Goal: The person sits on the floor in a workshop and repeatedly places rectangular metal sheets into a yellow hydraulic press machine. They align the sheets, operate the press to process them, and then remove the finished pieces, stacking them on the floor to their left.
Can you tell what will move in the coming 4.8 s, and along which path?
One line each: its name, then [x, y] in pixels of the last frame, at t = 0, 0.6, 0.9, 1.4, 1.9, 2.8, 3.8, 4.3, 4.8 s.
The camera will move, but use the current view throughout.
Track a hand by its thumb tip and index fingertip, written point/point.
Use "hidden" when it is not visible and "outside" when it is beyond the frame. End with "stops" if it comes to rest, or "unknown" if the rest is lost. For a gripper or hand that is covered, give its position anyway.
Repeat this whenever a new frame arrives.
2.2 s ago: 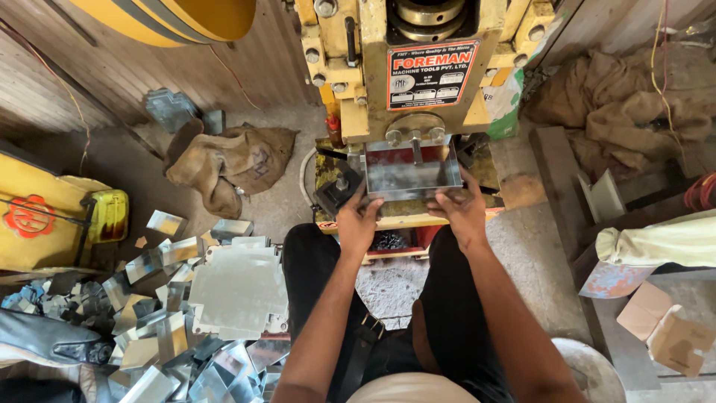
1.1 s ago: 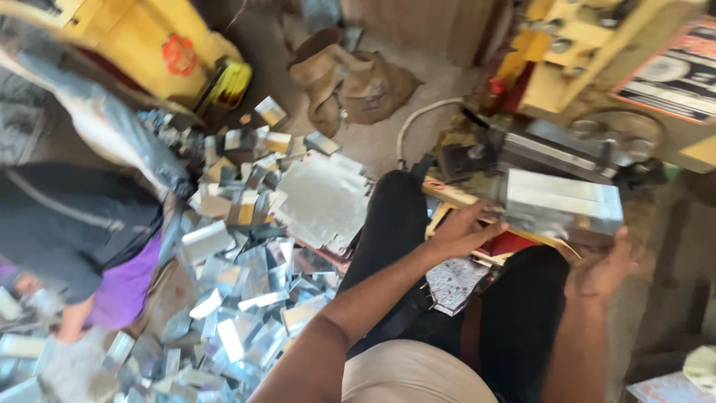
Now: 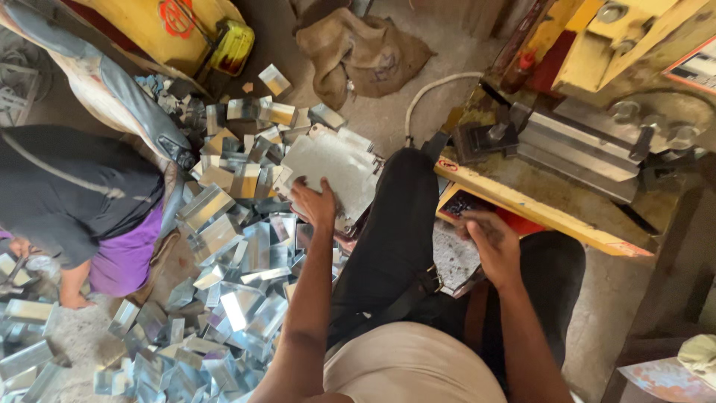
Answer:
notched galvanized metal sheet: [330, 175] [325, 180] [323, 181] [322, 154] [529, 218] [552, 194] [542, 193] [550, 183] [557, 184]
left hand: [324, 182]/[302, 181] [312, 191]/[302, 198] [295, 207]/[287, 212] [306, 170]/[295, 167] [481, 183]/[483, 178] [482, 173]/[492, 187] [497, 212]/[496, 184] [483, 191]/[487, 194] [480, 169]/[494, 188]
right hand: [472, 224]/[467, 215] [488, 230]/[482, 222] [481, 228]/[476, 221] [480, 236]/[475, 227] [555, 269]/[561, 242] [626, 237]/[598, 219] [581, 286]/[569, 275] [576, 244]/[592, 226] [635, 239]/[599, 216]

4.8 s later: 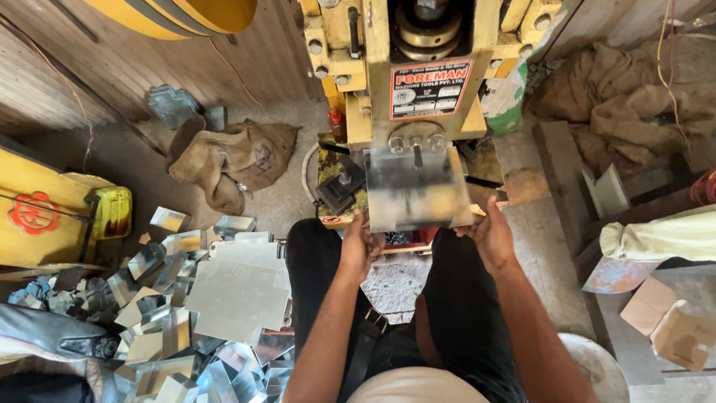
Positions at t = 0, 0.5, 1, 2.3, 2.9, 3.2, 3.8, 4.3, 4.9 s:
notched galvanized metal sheet: [417, 189] [433, 180] [416, 182] [427, 208] [419, 169] [421, 162] [441, 200] [226, 322] hidden
notched galvanized metal sheet: [238, 291] [238, 291] [238, 291] [238, 291] [238, 291] [238, 291] [238, 291] [238, 291] [219, 312]
left hand: [357, 210]/[381, 216] [372, 206]/[397, 199] [381, 209]/[380, 194] [352, 197]/[387, 193] [383, 198]/[371, 179] [389, 190]/[362, 178] [395, 233]/[396, 229] [226, 354]/[229, 356] [244, 316]/[244, 321]
right hand: [492, 198]/[463, 193] [476, 182]/[470, 172] [429, 216]/[424, 219] [485, 194]/[464, 175] [445, 189]/[464, 160] [445, 186]/[476, 157] [482, 201]/[492, 188] [351, 273]/[341, 263] [375, 258]/[368, 253]

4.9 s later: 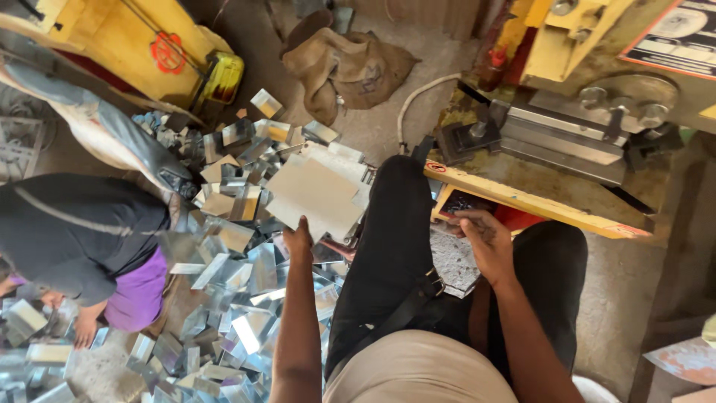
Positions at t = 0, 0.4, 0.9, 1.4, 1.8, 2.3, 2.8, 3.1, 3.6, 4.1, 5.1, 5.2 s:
notched galvanized metal sheet: [314, 197] [369, 145] [555, 195] [561, 181] [561, 180] [552, 172] [552, 196] [555, 188] [553, 176] [554, 166] stops
left hand: [303, 215]/[301, 219] [321, 186]/[321, 192] [493, 172]/[498, 176] [483, 182]/[484, 179] [471, 165]/[486, 178] [469, 163]/[488, 191] [488, 213]/[488, 190] [475, 195]/[476, 200] [465, 182]/[472, 192] [458, 167]/[478, 199] [481, 201]/[485, 186] [481, 222]/[491, 218]
right hand: [463, 222]/[456, 214] [488, 233]/[478, 223] [560, 255]/[569, 229] [585, 224]/[592, 205] [622, 221]/[593, 201] [608, 190]/[591, 183] [572, 276]/[559, 263] [561, 241]/[578, 221] [590, 220]/[566, 214] [624, 182]/[584, 181] [532, 212]/[525, 214] [532, 210]/[524, 212]

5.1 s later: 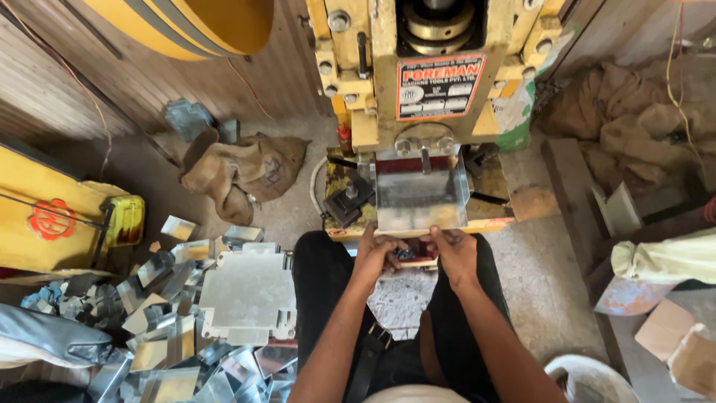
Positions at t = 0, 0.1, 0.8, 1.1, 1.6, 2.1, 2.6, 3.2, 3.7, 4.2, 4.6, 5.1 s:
notched galvanized metal sheet: [420, 196] [419, 192] [416, 182] [443, 234] [422, 186] [423, 176] [434, 192] [332, 270] hidden hidden hidden hidden
notched galvanized metal sheet: [248, 292] [248, 292] [248, 292] [248, 292] [248, 292] [248, 292] [248, 292] [248, 292] [248, 292] [250, 300] [216, 294] [334, 248]
left hand: [389, 239]/[387, 224] [398, 257]/[405, 249] [421, 198]/[427, 214] [393, 233]/[405, 236] [390, 212]/[375, 190] [390, 203]/[364, 192] [411, 238]/[389, 203] [281, 292]/[281, 281] [285, 255]/[273, 242] [247, 341]/[239, 355] [211, 321]/[194, 327] [289, 269]/[282, 261]
right hand: [434, 229]/[431, 232] [433, 226]/[430, 230] [470, 224]/[442, 232] [509, 211]/[460, 213] [444, 209]/[466, 172] [445, 203]/[475, 176] [473, 210]/[482, 181] [374, 248]/[365, 237] [322, 294]/[313, 283] [393, 260]/[384, 256] [401, 260]/[392, 256] [442, 274]/[425, 256]

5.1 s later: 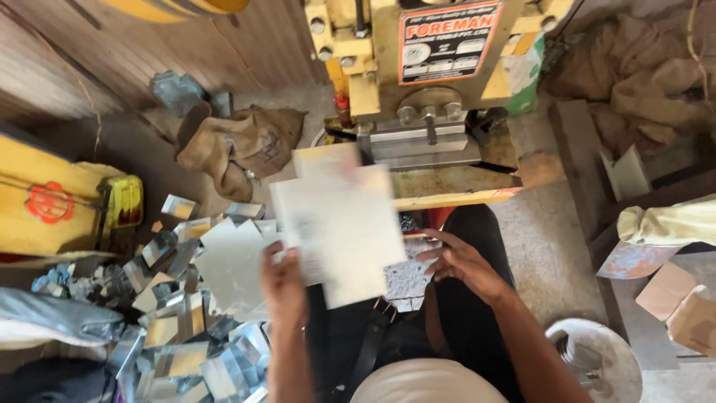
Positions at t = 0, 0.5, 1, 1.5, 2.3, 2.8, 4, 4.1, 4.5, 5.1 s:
notched galvanized metal sheet: [338, 229] [424, 205] [422, 184] [426, 154] [444, 207] [424, 185] [428, 168] [442, 172] [419, 171] [415, 175]
left hand: [293, 253]/[286, 245] [388, 236]/[393, 238] [380, 209]/[386, 204] [353, 201]/[379, 199] [409, 216]/[409, 206] [388, 219]/[391, 223] [370, 185]/[405, 208] [390, 199]/[402, 195] [391, 199]/[390, 190] [410, 252]/[425, 252]
right hand: [448, 252]/[431, 235] [481, 223]/[476, 206] [480, 199]/[474, 184] [513, 180]/[483, 173] [501, 220]/[497, 208] [477, 211]/[465, 199] [475, 173]/[466, 164] [472, 196]/[476, 171] [435, 207]/[426, 211] [431, 206]/[426, 212]

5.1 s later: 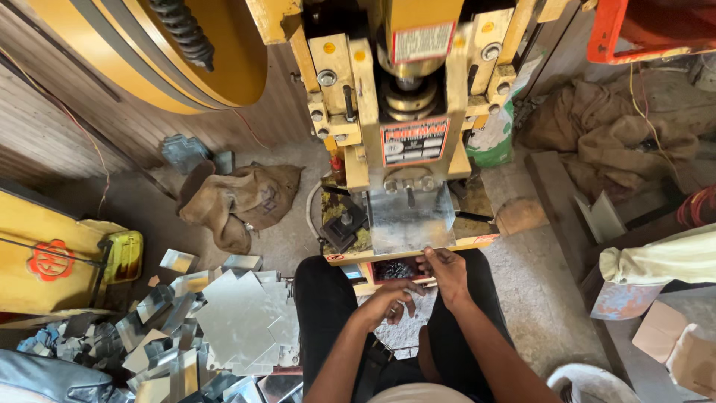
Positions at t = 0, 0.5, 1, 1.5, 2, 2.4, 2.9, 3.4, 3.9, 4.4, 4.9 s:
notched galvanized metal sheet: [411, 219] [408, 209] [414, 221] [411, 208] [417, 205] [432, 203] [373, 262] hidden hidden hidden hidden
notched galvanized metal sheet: [242, 317] [242, 317] [242, 317] [242, 317] [242, 317] [242, 317] [242, 317] [237, 304] [239, 289] [353, 278] [413, 234]
left hand: [408, 296]/[423, 295] [411, 224]/[416, 237] [355, 239]/[375, 233] [383, 235]/[370, 212] [385, 228]/[364, 221] [402, 247]/[379, 216] [288, 301]/[282, 296] [239, 318]/[207, 332] [219, 296]/[215, 301] [309, 285]/[311, 283] [380, 261]/[385, 257]
right hand: [427, 250]/[422, 254] [467, 240]/[437, 247] [452, 237]/[452, 213] [438, 230]/[452, 206] [442, 224]/[460, 202] [479, 213]/[466, 213] [412, 260]/[415, 236] [292, 354]/[280, 353] [402, 305]/[394, 305] [418, 323]/[405, 283] [457, 253]/[464, 234]

